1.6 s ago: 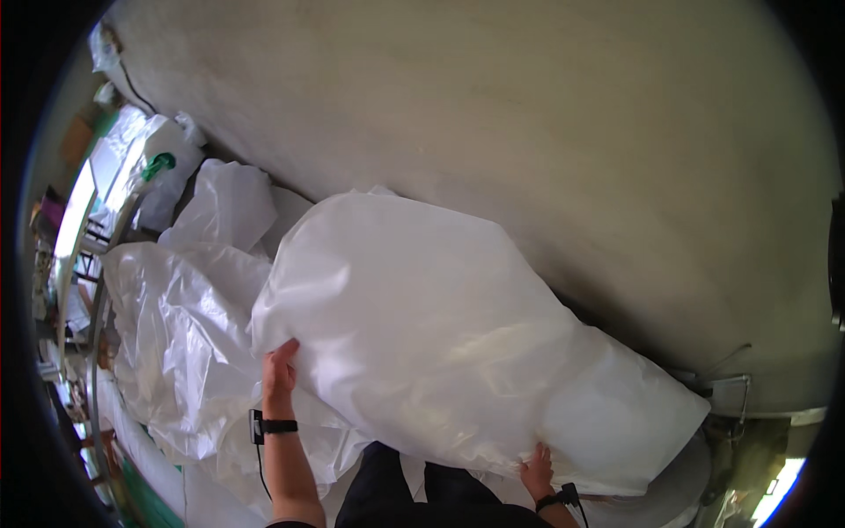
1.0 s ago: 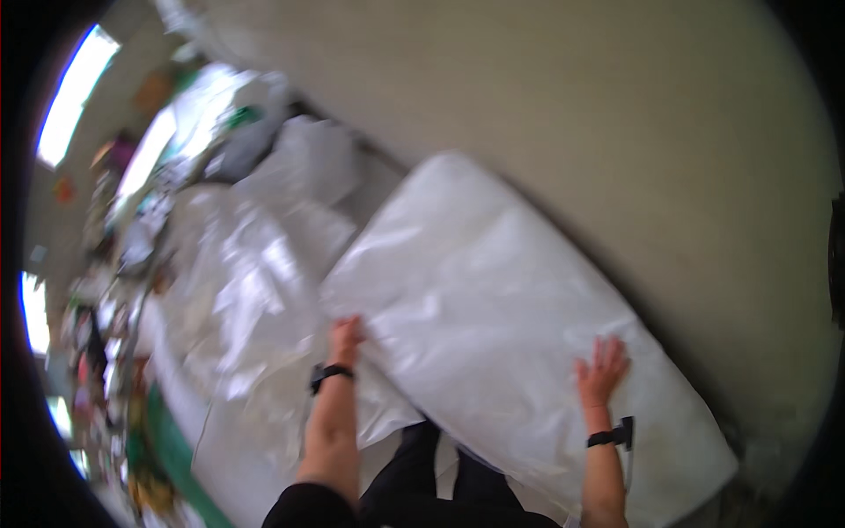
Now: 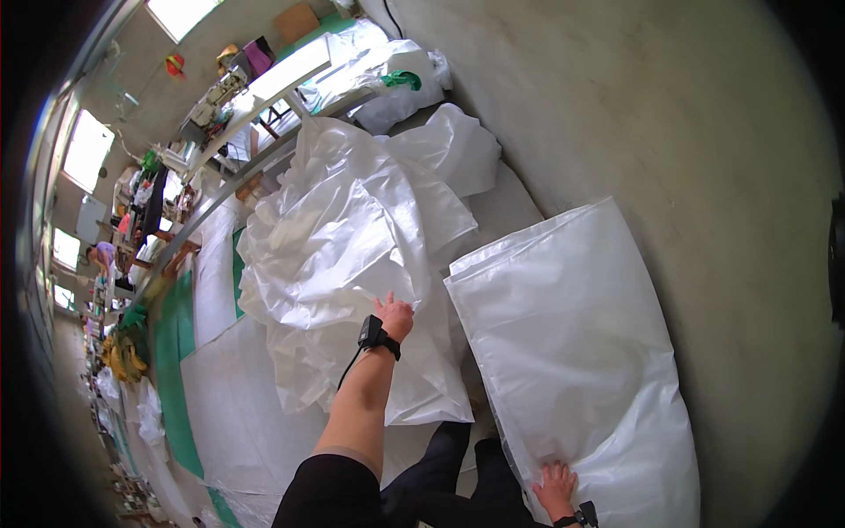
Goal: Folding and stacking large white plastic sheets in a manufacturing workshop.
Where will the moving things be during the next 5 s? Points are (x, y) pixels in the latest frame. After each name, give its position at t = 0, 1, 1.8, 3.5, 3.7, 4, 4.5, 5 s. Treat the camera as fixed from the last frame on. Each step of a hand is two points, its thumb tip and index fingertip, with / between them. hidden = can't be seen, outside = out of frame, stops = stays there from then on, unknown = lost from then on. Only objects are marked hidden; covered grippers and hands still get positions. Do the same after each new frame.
large white plastic sheet: (363, 257) hidden outside hidden hidden hidden hidden hidden
left hand: (411, 318)/(404, 314) (158, 468)/(159, 446) outside unknown
right hand: (533, 486)/(546, 466) (438, 353)/(437, 356) (306, 466)/(307, 463) (277, 454)/(277, 453) (144, 399)/(142, 399) (99, 423)/(88, 416) (85, 376)/(85, 366) (171, 505)/(170, 497)

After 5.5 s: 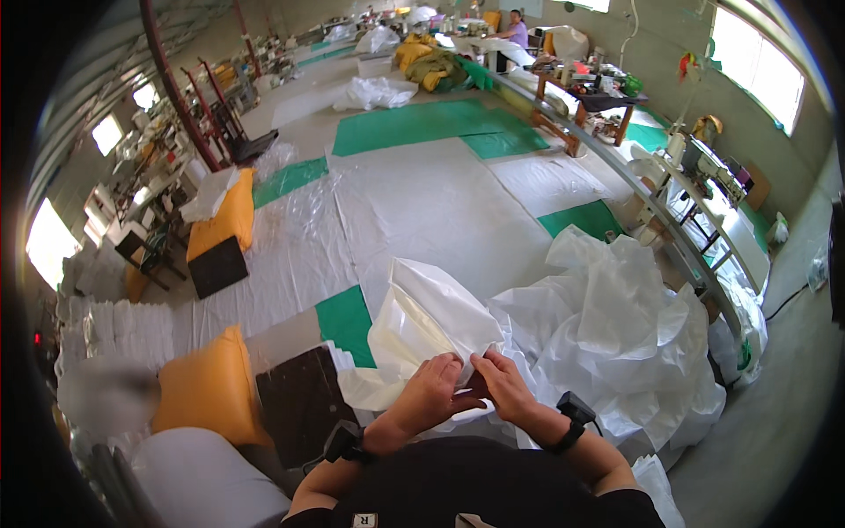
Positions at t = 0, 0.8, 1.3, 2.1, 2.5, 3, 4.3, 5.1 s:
large white plastic sheet: (429, 330) (386, 352) (424, 338) (296, 325) (246, 316) (301, 302) (510, 345) (438, 298)
left hand: (469, 381)/(464, 368) (437, 397)/(437, 390) (428, 396)/(426, 392) unknown
right hand: (476, 357)/(469, 366) (410, 335)/(410, 330) (476, 273)/(474, 262) (549, 189)/(554, 188) (447, 263)/(445, 269) (518, 144)/(517, 143) (640, 317)/(634, 326) (462, 189)/(455, 190)

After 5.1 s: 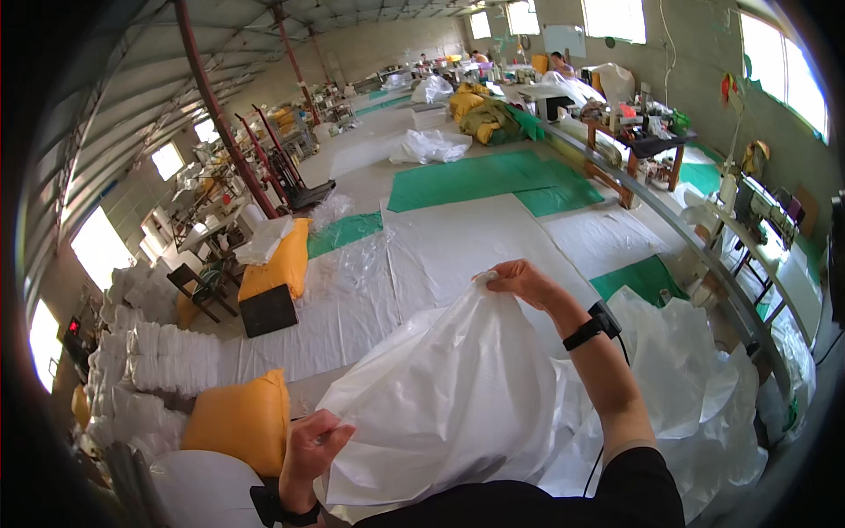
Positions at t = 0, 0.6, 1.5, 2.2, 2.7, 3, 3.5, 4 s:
large white plastic sheet: (442, 403) (398, 392) (395, 406) (333, 426) (391, 442) (435, 439) (436, 438) (465, 422)
left hand: (351, 428)/(339, 436) (285, 394)/(281, 400) (138, 389)/(145, 397) (114, 337)/(123, 342) (243, 425)/(246, 437) (279, 436)/(281, 446) (349, 493)/(341, 478) (386, 442)/(376, 430)
right hand: (486, 284)/(481, 282) (483, 284)/(475, 275) (632, 314)/(629, 313) (539, 425)/(532, 419) (587, 354)/(581, 351) (607, 306)/(599, 298) (670, 298)/(659, 286) (693, 297)/(693, 286)

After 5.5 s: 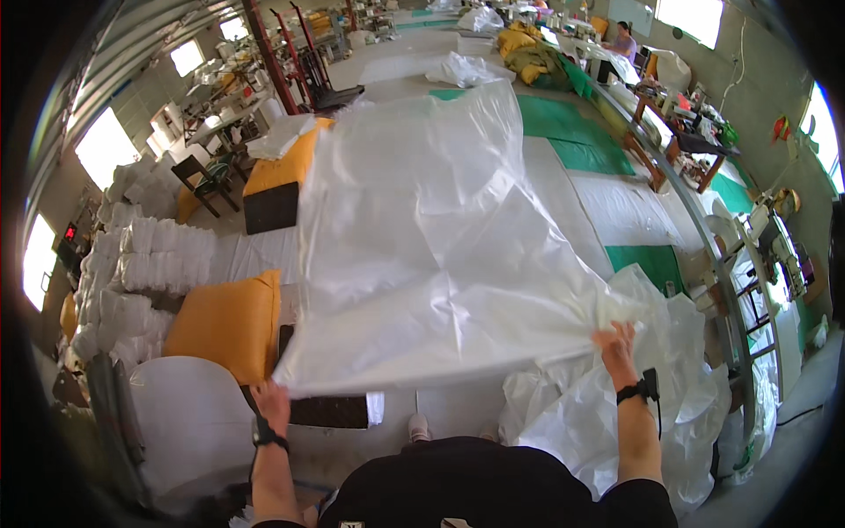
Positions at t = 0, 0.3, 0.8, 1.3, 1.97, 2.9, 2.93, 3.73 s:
large white plastic sheet: (429, 264) (489, 317) (512, 386) (512, 372) (484, 350) (513, 397) (511, 399) (534, 472)
left hand: (281, 388)/(279, 387) (353, 360)/(360, 355) (421, 351)/(419, 349) (424, 316)/(429, 313) (400, 311)/(406, 309) (515, 379)/(509, 374) (522, 382)/(517, 377) (441, 447)/(450, 445)
right hand: (604, 340)/(598, 337) (644, 299)/(643, 296) (492, 359)/(500, 354) (597, 363)/(579, 360) (642, 409)/(646, 402) (538, 380)/(545, 344) (543, 386)/(551, 351) unknown

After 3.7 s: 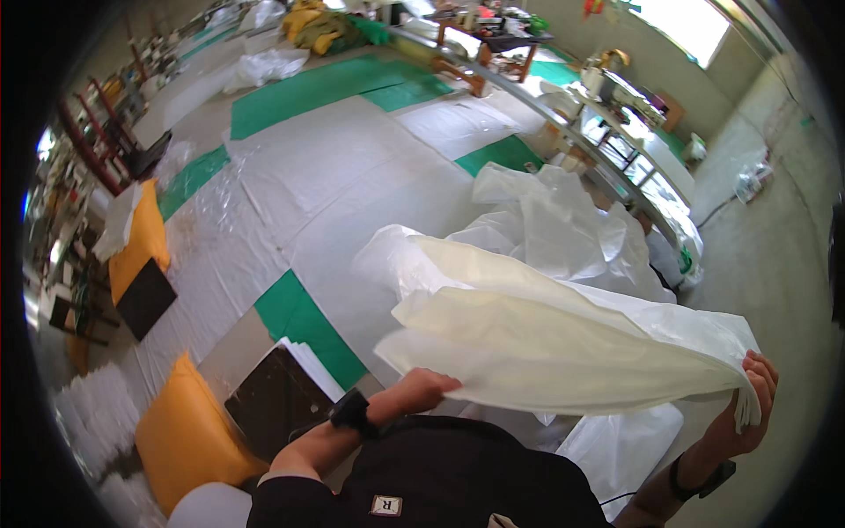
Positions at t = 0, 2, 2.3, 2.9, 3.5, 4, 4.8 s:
large white plastic sheet: (554, 337) hidden (584, 441) (608, 431) (616, 420) (625, 463) (654, 443)
left hand: (450, 392)/(455, 384) (463, 308)/(463, 303) (492, 353)/(492, 347) (424, 407)/(432, 389) (494, 372)/(501, 358) (527, 391)/(550, 352) (476, 426)/(489, 402)

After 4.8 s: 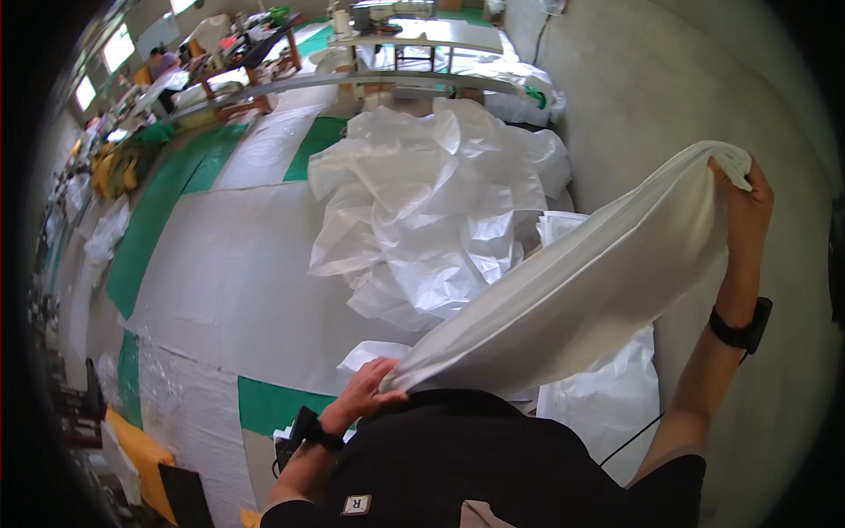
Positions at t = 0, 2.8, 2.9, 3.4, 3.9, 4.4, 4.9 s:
large white plastic sheet: (574, 297) (541, 259) (485, 255) (329, 240) (611, 340) (642, 393) (745, 401)
left hand: (407, 397)/(405, 366) (359, 330)/(361, 325) (296, 297)/(300, 301) (266, 389)/(256, 381) (357, 369)/(355, 364) (446, 174)/(447, 164) (610, 110)/(618, 107)
right hand: (713, 162)/(721, 151) (708, 152)/(714, 143) (672, 139)/(676, 129) (541, 218)/(538, 209) (782, 337)/(787, 333) (767, 451)/(768, 454) unknown

